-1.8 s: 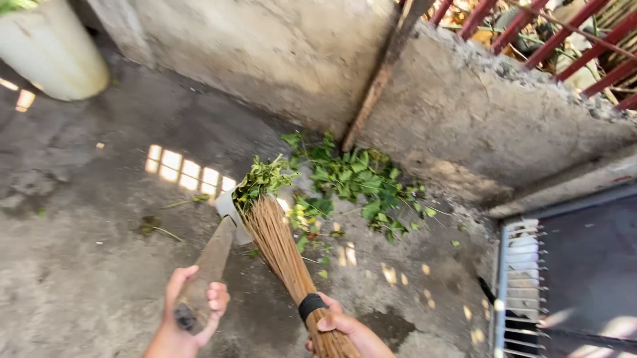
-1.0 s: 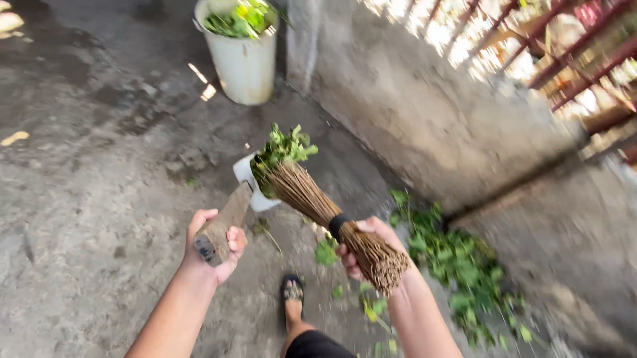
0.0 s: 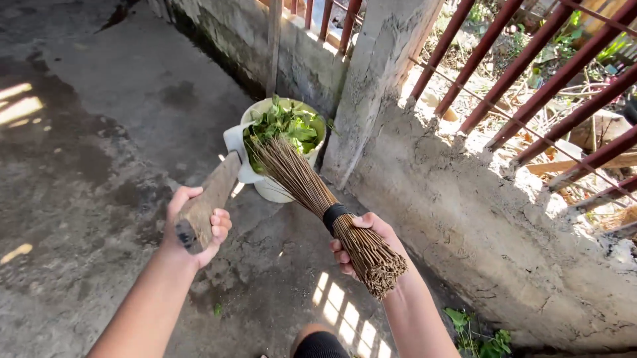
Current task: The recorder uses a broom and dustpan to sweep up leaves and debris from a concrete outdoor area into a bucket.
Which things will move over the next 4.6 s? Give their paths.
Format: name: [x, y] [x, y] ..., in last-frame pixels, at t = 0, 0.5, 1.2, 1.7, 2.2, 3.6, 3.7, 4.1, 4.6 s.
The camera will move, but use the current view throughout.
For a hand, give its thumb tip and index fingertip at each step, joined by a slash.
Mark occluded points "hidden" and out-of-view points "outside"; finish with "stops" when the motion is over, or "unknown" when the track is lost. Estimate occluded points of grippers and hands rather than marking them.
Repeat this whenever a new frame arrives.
brown stick broom with black band: [326, 206] [304, 135] [292, 115] [301, 103] [300, 93] [293, 74] [292, 74] [288, 75] [282, 78]
white plastic dustpan with wooden handle: [229, 169] [232, 107] [256, 126] [253, 95] [247, 59] [292, 60] [292, 60] [313, 117] [305, 88]
bunch of green leaves and stems: [271, 129] [261, 98] hidden hidden hidden hidden hidden hidden hidden
left hand: [197, 188]/[227, 195] [235, 131]/[225, 122] [242, 170]/[238, 151] [216, 115]/[220, 104] [185, 70]/[202, 61] [293, 83]/[302, 65] [295, 87]/[300, 69] [294, 84]/[295, 76] [292, 87]/[292, 81]
right hand: [357, 220]/[339, 229] [334, 138]/[315, 148] [304, 108]/[299, 114] [315, 96]/[308, 100] [318, 82]/[305, 93] [308, 70]/[293, 79] [317, 80]/[315, 91] [408, 122]/[414, 141] [366, 114]/[374, 115]

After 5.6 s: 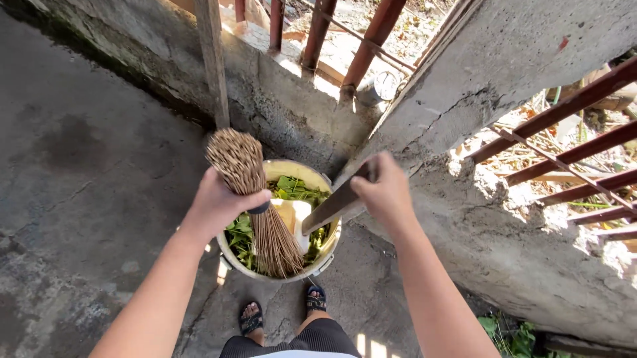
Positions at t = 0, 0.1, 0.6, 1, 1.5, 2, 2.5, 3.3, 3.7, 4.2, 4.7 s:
brown stick broom with black band: [255, 199] [256, 203] [245, 202] [263, 226] [267, 215] [255, 187] [245, 211] [235, 214] [253, 195] [257, 194] [252, 216]
white plastic dustpan with wooden handle: [315, 220] [312, 222] [302, 233] [303, 235] [305, 240] [321, 214] [304, 216] [310, 223] [334, 224] [329, 214] [305, 209]
left hand: [269, 193]/[260, 172] [270, 202]/[263, 177] [261, 200]/[253, 182] [280, 230]/[266, 212] [287, 211]/[280, 192] [272, 173]/[254, 144] [258, 208]/[247, 192] [249, 207]/[235, 183] [266, 186]/[249, 151] [271, 186]/[255, 153] [263, 217]/[252, 201]
right hand: [360, 176]/[373, 163] [363, 191]/[371, 180] [353, 239]/[341, 222] [341, 256]/[338, 249] [356, 251]/[355, 236] [385, 199]/[383, 195] [341, 231]/[340, 229] [357, 199]/[350, 186] [379, 188]/[371, 176] [360, 199]/[372, 183] [348, 227]/[341, 222]

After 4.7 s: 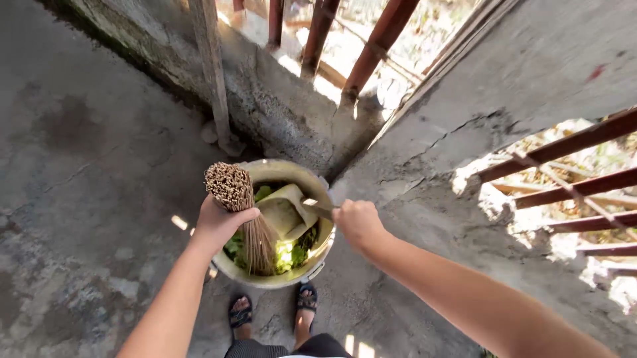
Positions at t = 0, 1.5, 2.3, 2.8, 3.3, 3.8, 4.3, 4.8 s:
brown stick broom with black band: [244, 211] [171, 267] [161, 251] [160, 242] [166, 197] [195, 224] [233, 248] hidden
white plastic dustpan with wooden handle: [301, 207] [243, 215] [230, 225] [263, 237] [276, 247] [280, 252] [315, 272] outside
left hand: [255, 213]/[245, 196] [185, 275]/[171, 248] [169, 251]/[156, 226] [177, 240]/[165, 223] [191, 204]/[178, 187] [218, 228]/[209, 207] [271, 275]/[259, 236] unknown
right hand: [345, 228]/[339, 222] [286, 185]/[288, 184] [264, 201]/[267, 198] [312, 228]/[305, 216] [333, 237]/[335, 234] [328, 247]/[328, 241] [440, 304]/[430, 289] outside

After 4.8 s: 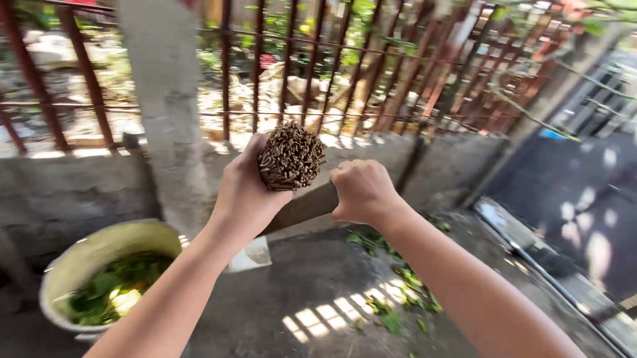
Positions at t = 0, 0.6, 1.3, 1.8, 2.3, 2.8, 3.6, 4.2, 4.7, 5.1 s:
brown stick broom with black band: [289, 161] [429, 254] [450, 293] [497, 330] outside outside [395, 357] outside [408, 330] [503, 310]
white plastic dustpan with wooden handle: [271, 229] [483, 357] [478, 337] [499, 333] outside outside [368, 313] [377, 285] [383, 282] [398, 274]
left hand: [293, 180]/[280, 147] [453, 253]/[437, 218] [462, 306]/[447, 284] [513, 349]/[505, 327] outside outside [380, 332]/[374, 339] [371, 280]/[368, 289] [386, 276]/[383, 283] [390, 261]/[388, 268]
right hand: [341, 207]/[342, 189] [553, 343]/[549, 327] outside/[509, 356] outside/[494, 352] outside outside outside outside [414, 347]/[411, 355] [507, 321]/[507, 323]

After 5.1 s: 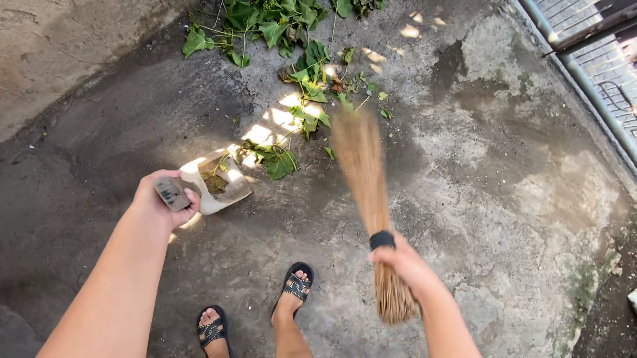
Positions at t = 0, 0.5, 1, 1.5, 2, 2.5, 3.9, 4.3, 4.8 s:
brown stick broom with black band: [376, 219] [256, 239] [372, 210] [300, 189] [493, 137] [382, 167] [388, 104] [410, 61] [350, 138]
white plastic dustpan with wooden handle: [204, 185] [210, 168] [230, 145] [256, 135] [332, 113] [353, 101] [292, 77] [276, 89] [281, 104]
bunch of green and yellow leaves: [271, 158] [240, 148] [259, 138] [275, 111] [344, 102] [355, 84] [316, 60] [290, 81] [283, 72]
left hand: [177, 172]/[185, 176] [198, 147]/[204, 150] [229, 141]/[231, 147] [259, 128]/[258, 137] [318, 109]/[318, 119] [353, 91]/[350, 101] [277, 63]/[283, 77] [244, 94]/[259, 100] [271, 105]/[282, 117]
right hand: [371, 259]/[379, 231] [249, 273]/[259, 254] [379, 243]/[377, 219] [304, 212]/[297, 209] [504, 156]/[489, 154] [398, 180]/[378, 177] [417, 114]/[399, 123] [427, 78]/[411, 75] [372, 155]/[358, 158]

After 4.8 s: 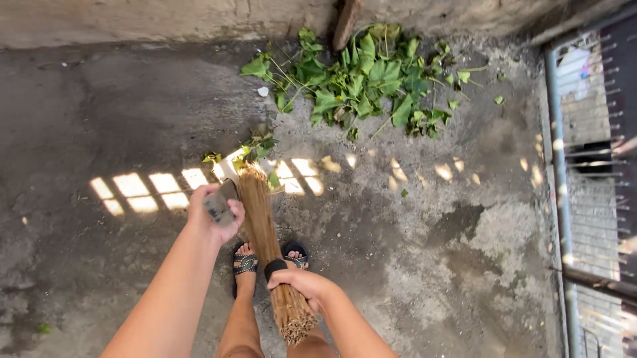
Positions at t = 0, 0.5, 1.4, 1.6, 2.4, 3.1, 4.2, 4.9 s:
brown stick broom with black band: [270, 254] [287, 316] outside hidden hidden hidden outside outside
white plastic dustpan with wooden handle: [229, 187] [158, 277] outside outside hidden hidden hidden outside
bunch of green and yellow leaves: [255, 157] [182, 242] outside outside hidden hidden hidden hidden
left hand: [216, 185]/[225, 197] [82, 332]/[124, 318] outside outside unknown
right hand: [268, 288]/[268, 273] [322, 319]/[308, 344] outside unknown

